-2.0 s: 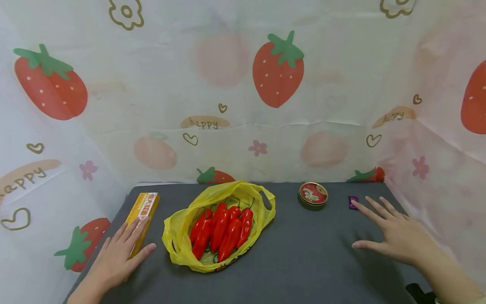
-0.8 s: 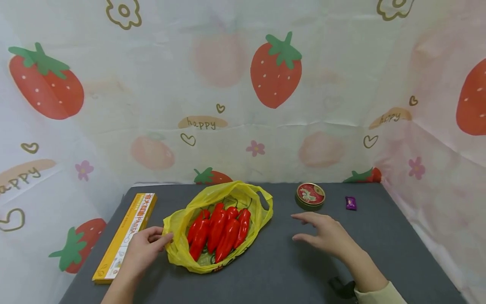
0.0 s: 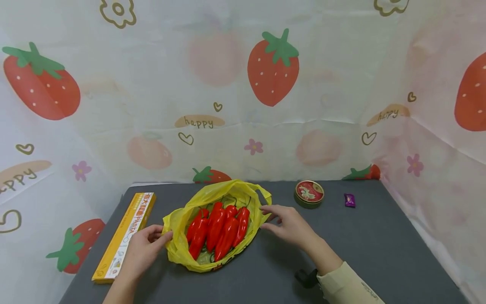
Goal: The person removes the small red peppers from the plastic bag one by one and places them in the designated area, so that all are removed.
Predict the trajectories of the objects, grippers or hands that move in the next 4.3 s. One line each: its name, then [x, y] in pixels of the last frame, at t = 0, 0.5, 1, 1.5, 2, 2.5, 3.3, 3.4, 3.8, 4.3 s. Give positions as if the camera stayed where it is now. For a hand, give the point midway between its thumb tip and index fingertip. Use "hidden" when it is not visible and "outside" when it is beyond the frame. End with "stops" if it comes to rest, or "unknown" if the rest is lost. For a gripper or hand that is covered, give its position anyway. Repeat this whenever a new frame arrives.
small red pepper: [226, 237] [226, 237] [226, 237] [224, 238] [226, 231] [247, 227] [311, 232] [318, 232] [349, 232] [380, 237]
right hand: [256, 214] [241, 215] [235, 216] [228, 220] [227, 214] [245, 204] [304, 209] [310, 209] [337, 210] [365, 216]

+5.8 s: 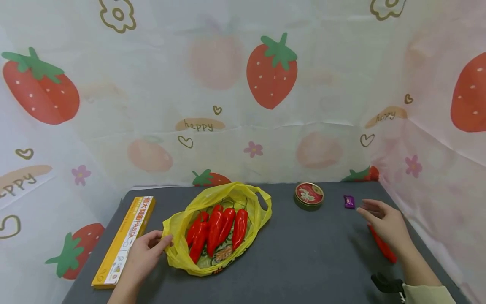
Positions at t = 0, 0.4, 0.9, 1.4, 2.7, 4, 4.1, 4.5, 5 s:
small red pepper: [240, 228] [240, 228] [240, 228] [240, 228] [238, 227] [298, 230] [303, 231] [328, 232] [355, 237]
right hand: [349, 201] [323, 201] [285, 202] [255, 200] [235, 209] [291, 209] [296, 210] [319, 212] [343, 217]

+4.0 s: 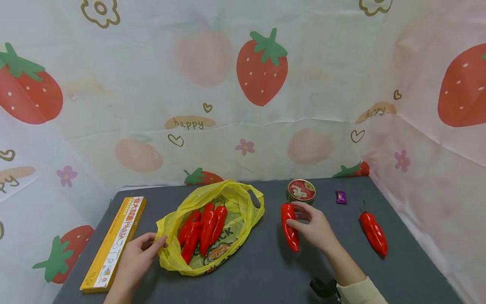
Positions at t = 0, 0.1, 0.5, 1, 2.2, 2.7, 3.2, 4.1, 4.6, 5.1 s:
small red pepper: [290, 227] [295, 228] [320, 229] [346, 233] [359, 239] [361, 240] [365, 242] stops
right hand: [283, 207] [288, 208] [311, 209] [335, 213] [349, 223] [355, 221] [355, 218] [304, 205] [271, 207] [240, 206]

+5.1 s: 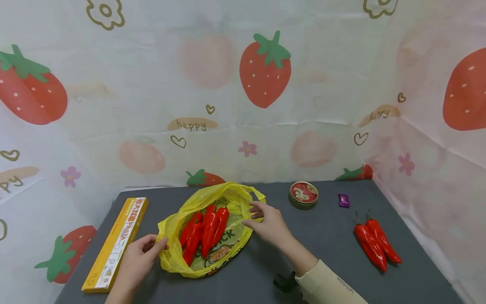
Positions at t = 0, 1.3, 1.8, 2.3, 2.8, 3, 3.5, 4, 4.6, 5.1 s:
small red pepper: [209, 233] [208, 233] [218, 230] [250, 226] [288, 229] [301, 231] [329, 234] [348, 243] [357, 247] [359, 249]
right hand: [242, 207] [210, 213] [216, 208] [246, 206] [284, 209] [296, 209] [322, 212] [340, 221] [346, 225] [345, 230]

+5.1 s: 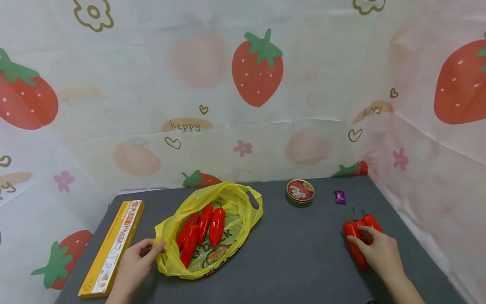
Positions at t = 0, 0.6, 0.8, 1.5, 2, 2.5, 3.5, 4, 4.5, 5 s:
small red pepper: [216, 226] [216, 226] [216, 226] [216, 226] [216, 226] [216, 226] [216, 226] [217, 227] [217, 226] [228, 226]
right hand: [341, 226] [344, 231] [341, 232] [342, 229] [332, 216] [296, 206] [227, 206] [219, 210] [216, 209] [225, 208]

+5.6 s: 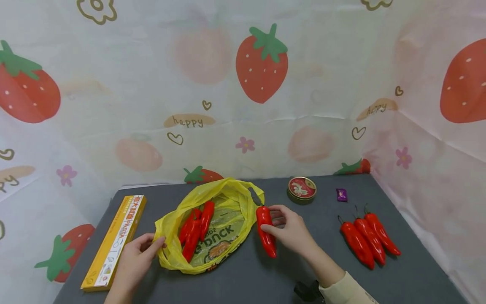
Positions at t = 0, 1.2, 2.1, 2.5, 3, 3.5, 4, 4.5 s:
small red pepper: [266, 231] [332, 241] [339, 249] stops
right hand: [260, 213] [320, 221] [328, 233] [331, 235] [333, 235] [323, 221] [291, 207] [260, 202]

